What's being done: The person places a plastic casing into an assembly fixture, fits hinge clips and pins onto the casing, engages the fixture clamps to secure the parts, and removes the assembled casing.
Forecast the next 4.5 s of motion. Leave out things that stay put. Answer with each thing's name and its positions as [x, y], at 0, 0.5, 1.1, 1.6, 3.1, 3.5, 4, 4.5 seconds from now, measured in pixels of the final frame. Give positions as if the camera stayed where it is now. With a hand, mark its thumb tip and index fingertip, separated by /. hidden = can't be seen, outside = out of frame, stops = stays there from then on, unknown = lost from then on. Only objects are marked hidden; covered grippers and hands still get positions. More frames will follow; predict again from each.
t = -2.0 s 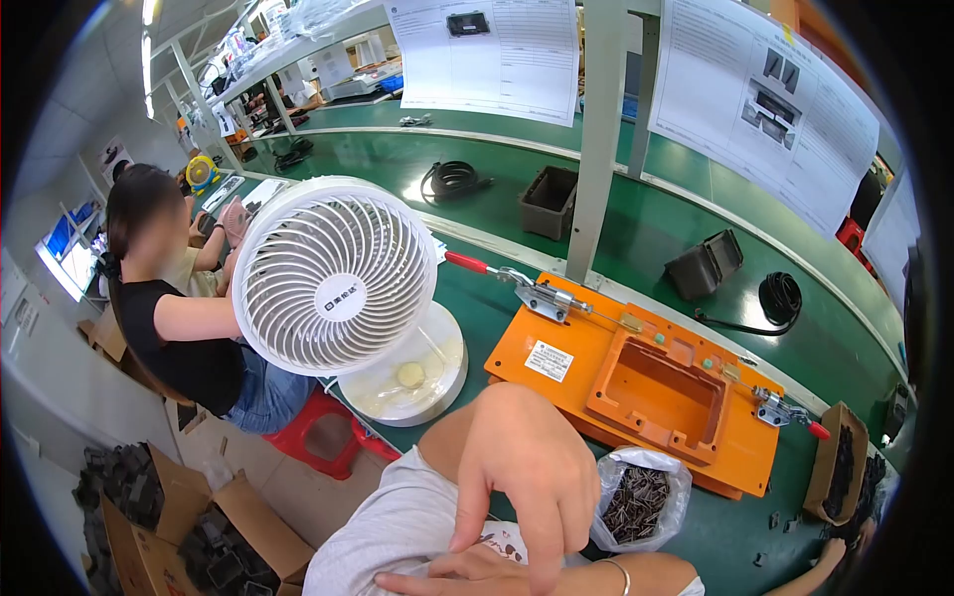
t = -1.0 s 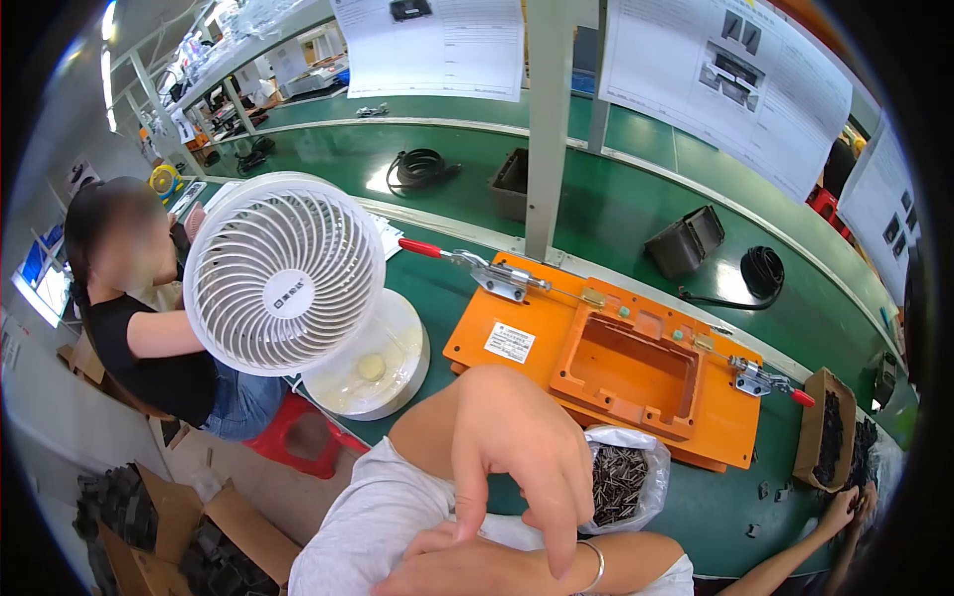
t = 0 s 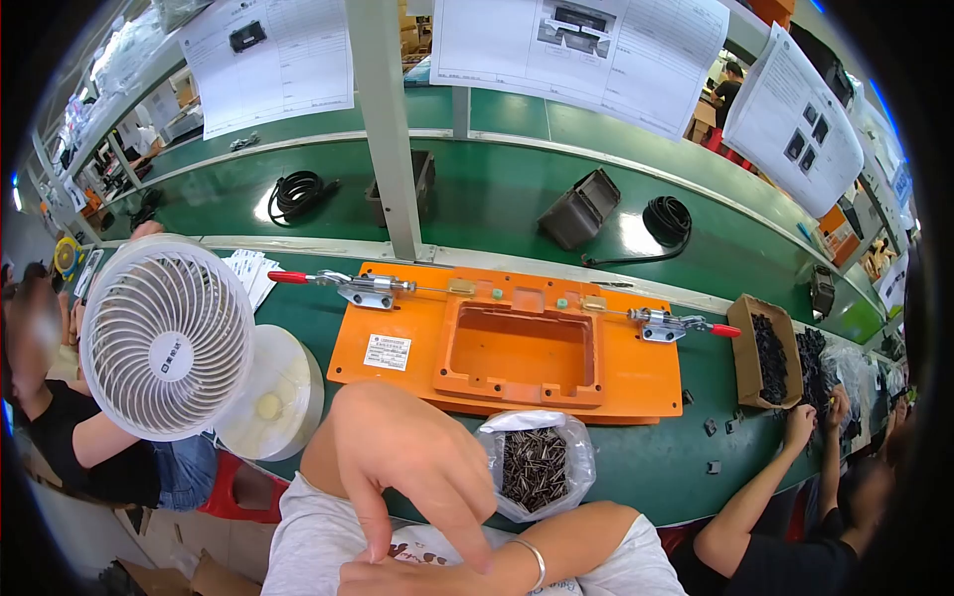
dark gray plastic casing: [416, 185] [416, 185] [416, 185] [467, 181] [527, 341] stops
small gray hinge clip: hidden hidden hidden hidden hidden hidden [641, 391] [547, 361]
small gray hinge clip: hidden hidden hidden hidden hidden hidden [618, 414] [526, 359]
left hand: [368, 566]/[491, 565] [376, 563]/[499, 554] [528, 222]/[503, 188] [469, 205]/[444, 204] [476, 411]/[497, 359] [478, 421]/[501, 364] [554, 463]/[552, 449] [518, 388]/[508, 386]
right hand: outside outside [460, 562]/[443, 552] [482, 545]/[466, 507] [716, 423]/[730, 422] [723, 419]/[739, 419] [624, 404]/[654, 377] [532, 378]/[543, 343]

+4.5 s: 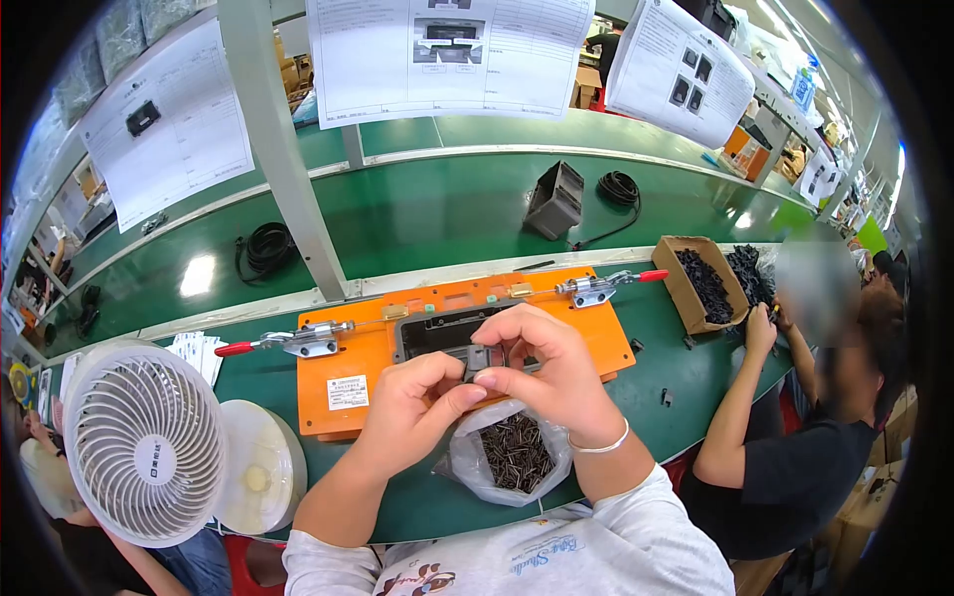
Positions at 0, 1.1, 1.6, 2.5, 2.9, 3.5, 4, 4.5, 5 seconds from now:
small gray hinge clip: [493, 356] [469, 356] [512, 292] [501, 286] stops
small gray hinge clip: [474, 361] [454, 366] [436, 335] [439, 331] [435, 330] [420, 301] stops
left hand: [476, 388]/[466, 390] [453, 368]/[447, 358] [445, 342]/[436, 337] [438, 333]/[438, 327] [433, 328]/[432, 322] [418, 292]/[414, 290] [415, 297]/[408, 297] [452, 333]/[452, 324] [507, 465]/[507, 461]
right hand: [485, 375]/[484, 342] [477, 348]/[475, 338] [512, 295]/[513, 287] [503, 286]/[502, 280] [504, 294]/[501, 281] [489, 333]/[504, 286] stops

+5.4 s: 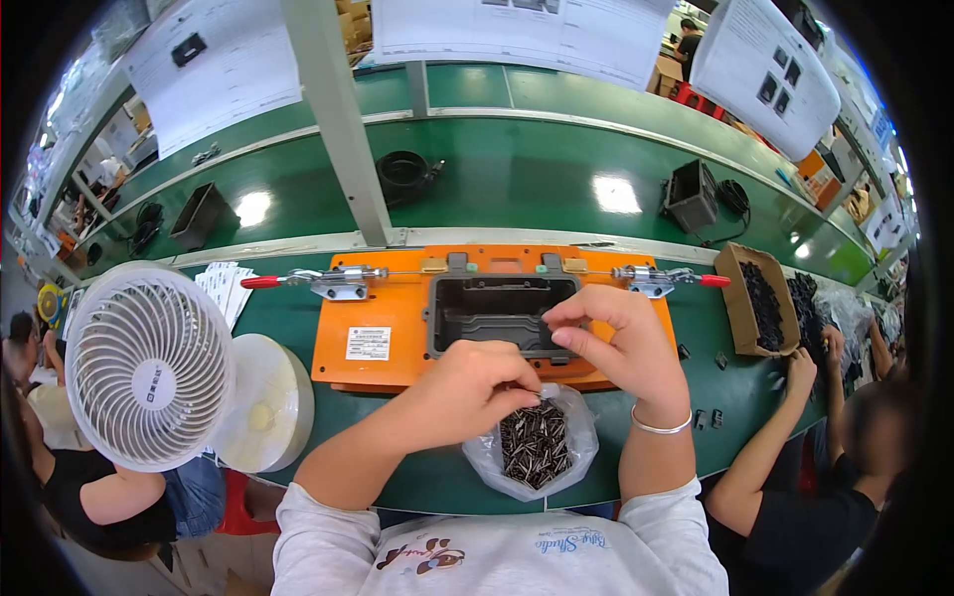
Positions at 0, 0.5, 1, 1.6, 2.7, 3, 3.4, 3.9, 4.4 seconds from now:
toggle clamp with red handle: [665, 279] [665, 279] [665, 279] [665, 279] [661, 278] [661, 279] [637, 255] [672, 281] [672, 281]
small metal pin: [537, 396] [532, 376] [525, 359] [436, 265] hidden hidden hidden hidden hidden
small metal pin: hidden [542, 376] [535, 352] [574, 266] hidden hidden hidden hidden hidden
left hand: [533, 404]/[533, 393] [530, 384]/[531, 368] [521, 362]/[527, 347] [425, 261]/[426, 256] [546, 293]/[532, 265] [546, 287]/[535, 268] [549, 287]/[538, 270] [336, 229]/[321, 224] [262, 249]/[246, 275]
right hand: [559, 332]/[558, 314] [545, 396]/[548, 375] [541, 353]/[550, 346] [584, 271]/[587, 266] [713, 249]/[735, 252] [732, 259]/[719, 262] [610, 272]/[622, 237] [709, 209]/[733, 189] [462, 293]/[473, 265]

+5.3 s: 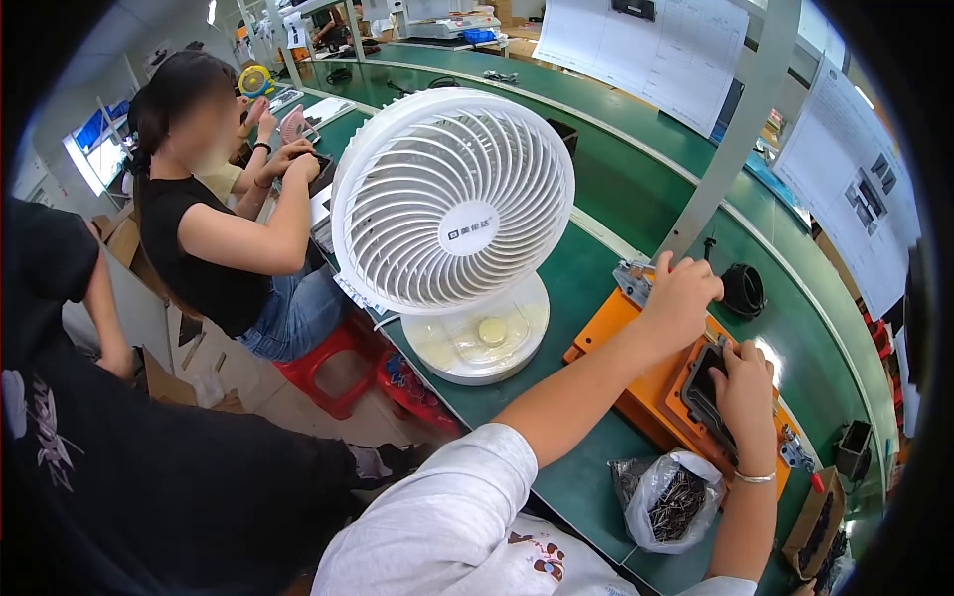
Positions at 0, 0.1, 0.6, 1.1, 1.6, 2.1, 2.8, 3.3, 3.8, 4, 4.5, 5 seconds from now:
dark gray plastic casing: [707, 390] [707, 390] [707, 390] [712, 408] [746, 409] [775, 426] [753, 283] [763, 272] [781, 292] stops
toggle clamp with red handle: [638, 277] [632, 272] [658, 283] stops
small gray hinge clip: [763, 392] [763, 392] [763, 392] [763, 392] [811, 387] [830, 405] hidden hidden hidden hidden hidden hidden
small gray hinge clip: [722, 345] [722, 345] [722, 345] [722, 345] [763, 344] [776, 340] hidden hidden hidden hidden hidden hidden
left hand: [698, 299]/[710, 301] [692, 271]/[706, 269] [634, 237]/[592, 193] [703, 376]/[676, 354] [752, 398]/[738, 386] [743, 381]/[731, 373] [718, 283]/[720, 291] [739, 263]/[727, 266] [786, 317]/[778, 314] [807, 424]/[801, 426] [730, 557]/[758, 560] [742, 544]/[764, 552]
right hand: [718, 373]/[731, 349] [731, 383]/[743, 352] [770, 433]/[781, 437] [756, 431]/[773, 443] [791, 419]/[799, 434] [822, 445]/[827, 469] [751, 489]/[772, 452] [713, 535]/[739, 483] [718, 537]/[742, 491] [702, 529]/[721, 482] [654, 572]/[651, 534] outside/[598, 591]

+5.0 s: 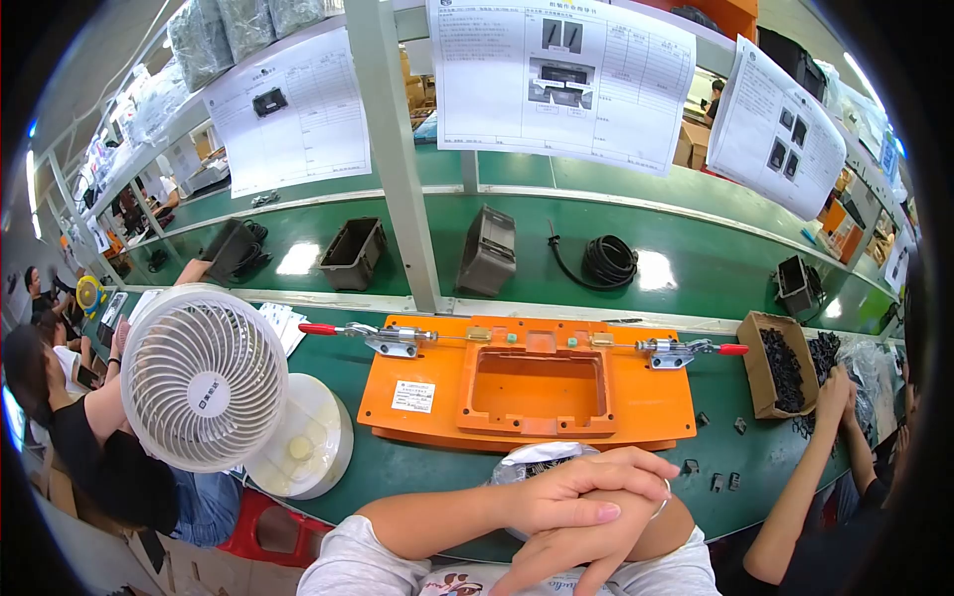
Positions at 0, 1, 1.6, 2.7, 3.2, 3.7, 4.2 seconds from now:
left hand: [610, 515]/[659, 501] [544, 485]/[584, 486] [605, 529]/[595, 412] [576, 410]/[588, 378] [592, 404]/[589, 360] [587, 436]/[606, 390] [597, 491]/[606, 410]
right hand: outside [519, 501]/[495, 472] [534, 484]/[557, 378] [495, 411]/[504, 397] [506, 431]/[590, 347] [514, 417]/[550, 359] [581, 377]/[582, 394]

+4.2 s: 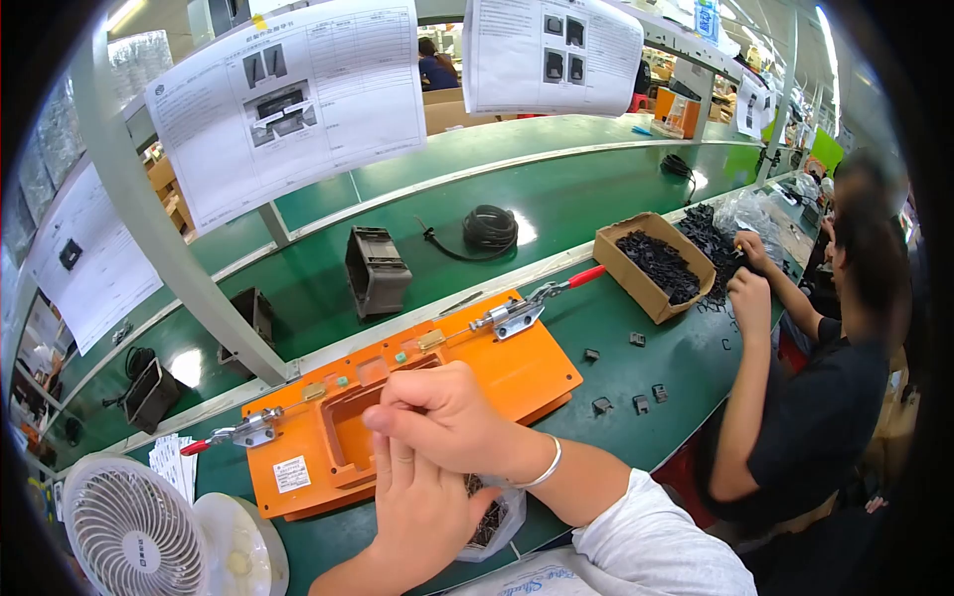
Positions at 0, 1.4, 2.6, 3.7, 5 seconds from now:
dark gray plastic casing: [249, 322] [249, 322] [306, 298] [398, 401] [392, 409]
left hand: [490, 494]/[444, 420] [421, 467]/[416, 412] [303, 328]/[298, 319] [369, 472]/[369, 433] [403, 503]/[393, 450]
right hand: [371, 416]/[392, 427] [372, 420]/[374, 439] [624, 533]/outside [628, 349]/[645, 328] [621, 348]/[631, 340]

